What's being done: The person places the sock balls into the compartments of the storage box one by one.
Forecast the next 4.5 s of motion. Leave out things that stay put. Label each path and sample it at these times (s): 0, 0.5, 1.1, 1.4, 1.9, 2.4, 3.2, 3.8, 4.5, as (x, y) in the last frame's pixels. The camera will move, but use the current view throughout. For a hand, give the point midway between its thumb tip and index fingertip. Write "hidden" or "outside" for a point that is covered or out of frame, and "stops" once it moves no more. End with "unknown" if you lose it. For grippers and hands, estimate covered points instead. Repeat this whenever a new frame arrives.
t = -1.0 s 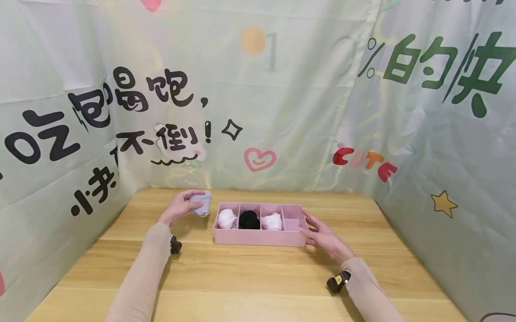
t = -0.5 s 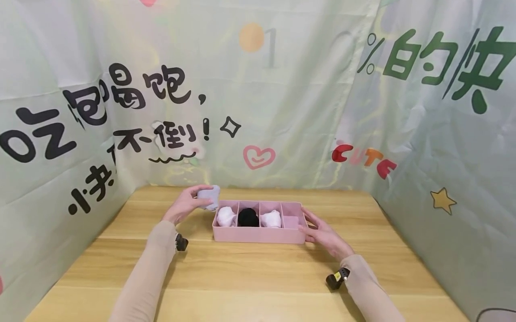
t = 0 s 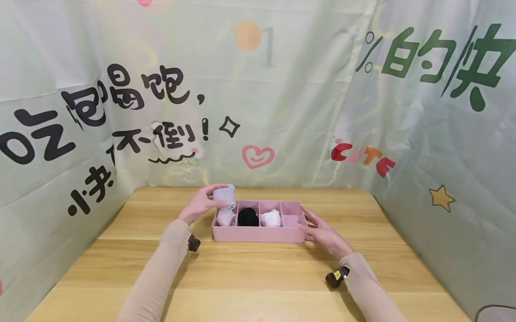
light blue-gray sock ball: (224, 197) (233, 200) (244, 200) (252, 203) (265, 207) (276, 208) (280, 211) (292, 217) (292, 217)
left hand: (231, 196) (241, 198) (252, 200) (260, 203) (274, 207) (285, 206) (289, 208) (287, 205) (278, 205)

